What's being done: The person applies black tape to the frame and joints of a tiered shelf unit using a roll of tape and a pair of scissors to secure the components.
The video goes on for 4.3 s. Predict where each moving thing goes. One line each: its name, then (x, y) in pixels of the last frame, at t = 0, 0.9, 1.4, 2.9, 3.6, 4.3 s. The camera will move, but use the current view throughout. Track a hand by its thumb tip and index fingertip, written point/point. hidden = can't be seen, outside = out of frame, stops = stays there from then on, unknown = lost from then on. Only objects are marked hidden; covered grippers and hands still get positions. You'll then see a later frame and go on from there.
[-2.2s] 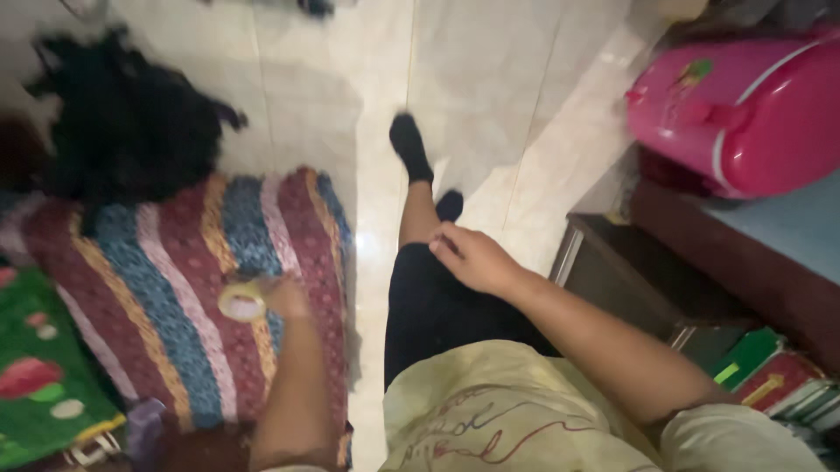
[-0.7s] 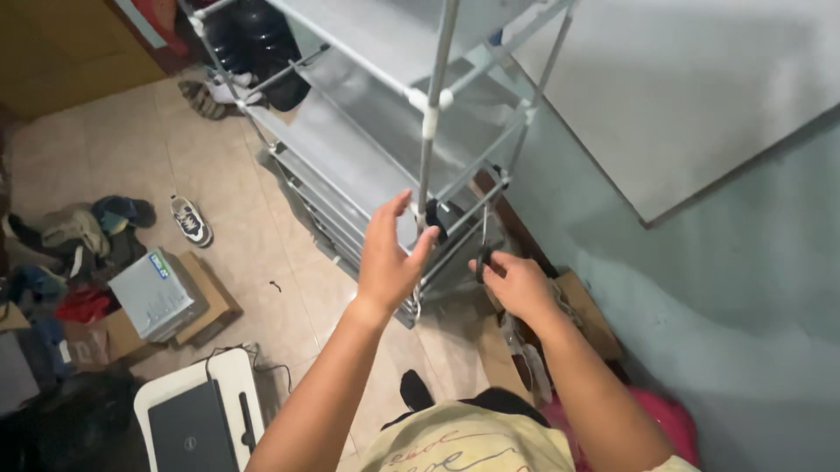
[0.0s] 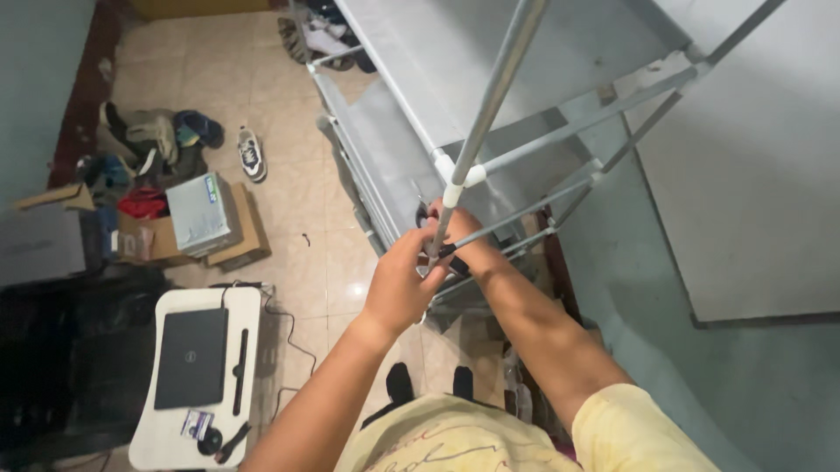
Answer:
black-handled scissors: (421, 210) (428, 208) (428, 208) (486, 259) (490, 252) (421, 211)
black tape roll: hidden (466, 258) (456, 258) (453, 277) (457, 276) (452, 284)
left hand: (446, 260)/(442, 233) (455, 254)/(450, 236) (460, 282)/(443, 240) (457, 275)/(439, 261) (458, 275)/(453, 264) (450, 280)/(443, 271)
right hand: (428, 221)/(434, 215) (448, 258)/(454, 252) (467, 234)/(462, 218) (506, 278)/(496, 243) (513, 268)/(514, 250) (422, 220)/(438, 198)

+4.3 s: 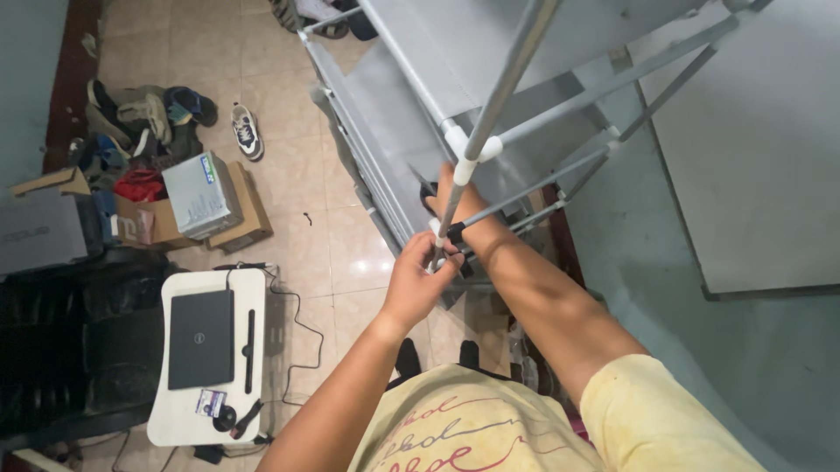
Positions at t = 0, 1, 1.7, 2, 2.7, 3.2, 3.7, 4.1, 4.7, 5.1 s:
black tape roll: (462, 265) (462, 268) (508, 233) (508, 234) (507, 244) (510, 254) hidden hidden hidden (456, 266)
gray fabric shelf with rod: (518, 160) (518, 160) (518, 160) (518, 160) (518, 160) (518, 160) (518, 160) (518, 160) (518, 160) (414, 59)
left hand: (458, 260)/(450, 251) (457, 246)/(446, 207) (460, 229)/(447, 199) (465, 231)/(462, 230) (470, 229)/(462, 214) (471, 233)/(460, 221) (383, 257)/(381, 253) (340, 263)/(349, 265) (353, 122)/(355, 120) (417, 67)/(386, 63)
right hand: (427, 197)/(442, 174) (475, 262)/(465, 258) (479, 220)/(474, 197) (480, 219)/(479, 194) (486, 238)/(480, 201) (485, 250)/(480, 204) (517, 286)/(508, 262) (470, 237)/(481, 214) (451, 237)/(464, 212) (458, 260)/(470, 250)

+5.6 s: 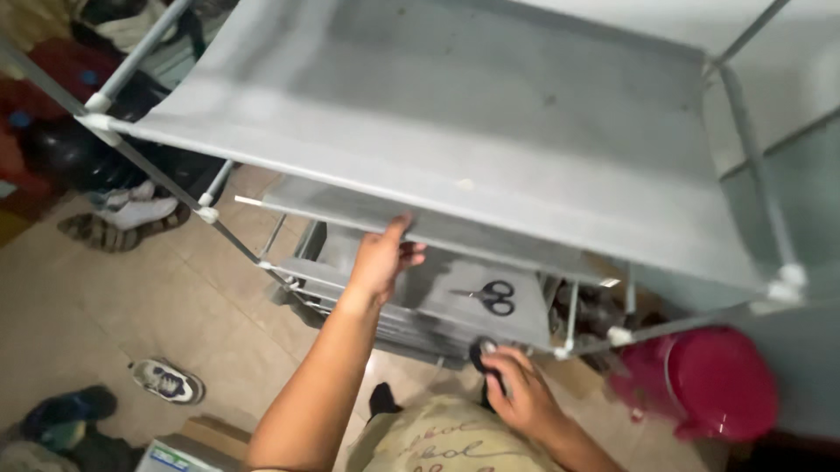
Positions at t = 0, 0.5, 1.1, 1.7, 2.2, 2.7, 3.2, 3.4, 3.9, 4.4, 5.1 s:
black tape roll: (484, 354) (451, 313) (409, 261) (409, 261) (409, 261) (409, 261) hidden hidden hidden hidden hidden
gray fabric shelf with rod: (427, 229) (389, 231) (446, 228) (410, 228) (414, 229) (407, 224) (387, 227) (395, 235) (377, 263) (389, 253) (384, 254)
left hand: (404, 221)/(412, 233) (367, 229)/(390, 241) (263, 245)/(290, 233) (209, 238)/(245, 225) (234, 238)/(236, 217) (226, 241)/(229, 221) (298, 247)/(308, 232) (382, 266)/(403, 276) (348, 262)/(377, 261) (341, 253)/(370, 247) (344, 257)/(365, 266)
right hand: (490, 380)/(491, 360) (409, 264)/(404, 245) (489, 255)/(461, 261) (475, 255)/(450, 260) (477, 255)/(451, 259) (476, 253)/(448, 260) (451, 267)/(426, 274) (434, 263)/(406, 275) (601, 351)/(662, 352) (591, 347)/(587, 327) (593, 346)/(585, 333)

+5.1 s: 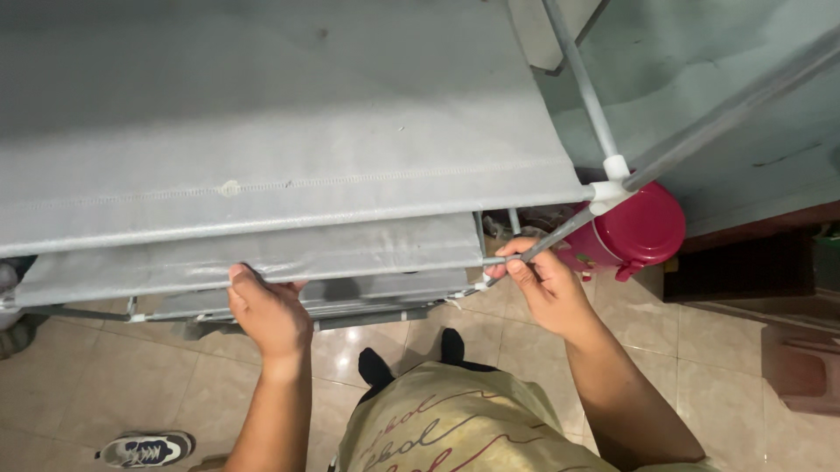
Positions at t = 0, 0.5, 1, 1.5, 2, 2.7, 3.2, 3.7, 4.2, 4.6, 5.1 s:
black tape roll: hidden hidden hidden hidden hidden hidden hidden (319, 277) (436, 331) (468, 327) (480, 347)
gray fabric shelf with rod: (262, 260) (258, 256) (257, 260) (244, 253) stops
left hand: (236, 271)/(264, 271) (230, 267)/(260, 272) (227, 271)/(255, 268) (70, 338)/(78, 325) outside (62, 282)/(20, 268) (171, 325)/(163, 315) (320, 242)/(312, 232) (432, 382)/(439, 358) (445, 343)/(448, 308) (478, 361)/(473, 332)
right hand: (512, 265)/(502, 255) (514, 266)/(503, 257) (492, 267)/(489, 252) (503, 285)/(536, 223) (565, 250)/(516, 190) (567, 244)/(529, 188) (385, 302)/(389, 288) (391, 396)/(388, 384) (440, 371)/(443, 344) (477, 360)/(480, 340) (466, 362)/(484, 355)

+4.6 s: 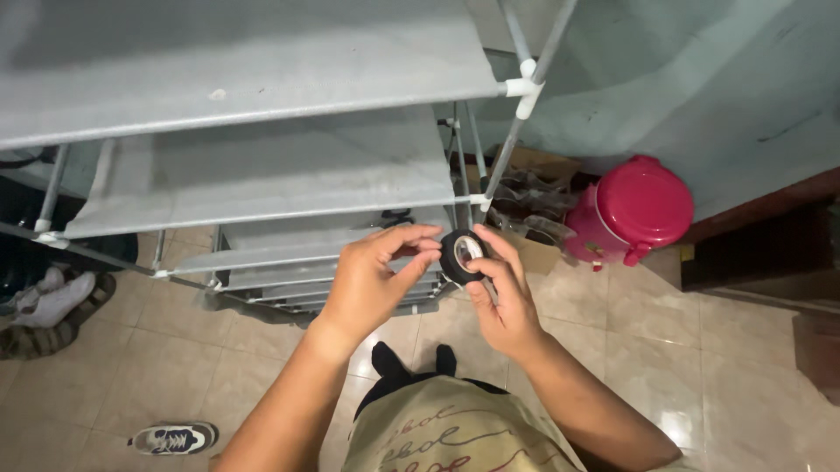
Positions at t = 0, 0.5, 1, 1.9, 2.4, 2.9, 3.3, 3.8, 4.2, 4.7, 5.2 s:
black tape roll: (463, 256) (480, 275) (478, 230) (477, 238) (482, 215) (474, 216) (472, 217) (473, 234) (475, 229) (488, 224) (483, 217)
left hand: (435, 257)/(437, 223) (467, 274)/(460, 242) (482, 197)/(483, 161) (479, 197)/(481, 173) (482, 192)/(479, 178) (480, 194)/(481, 180) (481, 200)/(486, 186) (485, 195)/(481, 184) (477, 201)/(474, 192) (473, 206)/(476, 193) (477, 187)/(466, 183)
right hand: (470, 281)/(474, 263) (461, 287)/(478, 278) (482, 227)/(472, 219) (485, 213)/(471, 215) (487, 224)/(498, 223) (463, 234)/(491, 246) (465, 242)/(477, 238) (449, 246)/(464, 243) (459, 237)/(476, 235) (483, 235)/(492, 229) (474, 241)/(512, 199)

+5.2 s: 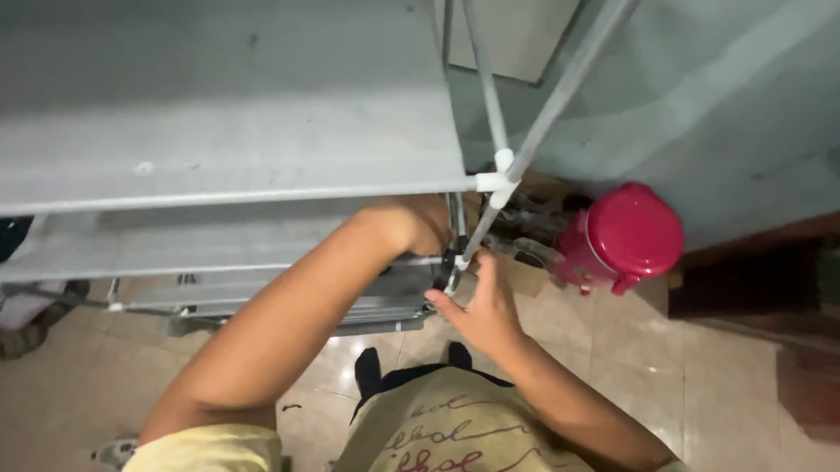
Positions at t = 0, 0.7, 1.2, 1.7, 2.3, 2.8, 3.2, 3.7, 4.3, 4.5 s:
black tape roll: (446, 269) (455, 266) (443, 228) (439, 254) (440, 299) (437, 280) (435, 252) (432, 235) (442, 296) (438, 280)
left hand: (441, 238)/(432, 231) (455, 268)/(434, 245) (446, 262)/(447, 214) (450, 286)/(447, 217) (455, 340)/(435, 274) (432, 313)/(435, 254) (434, 248)/(434, 217) (448, 264)/(433, 216) (451, 329)/(456, 287) (444, 302)/(433, 246)
right hand: (436, 293)/(475, 253) (450, 286)/(460, 257) (452, 270)/(465, 269) (462, 272)/(472, 265) (470, 297)/(471, 287) (448, 300)/(453, 266) (447, 282)/(447, 255) (456, 274)/(453, 268) (463, 290)/(456, 264) (463, 280)/(462, 263)

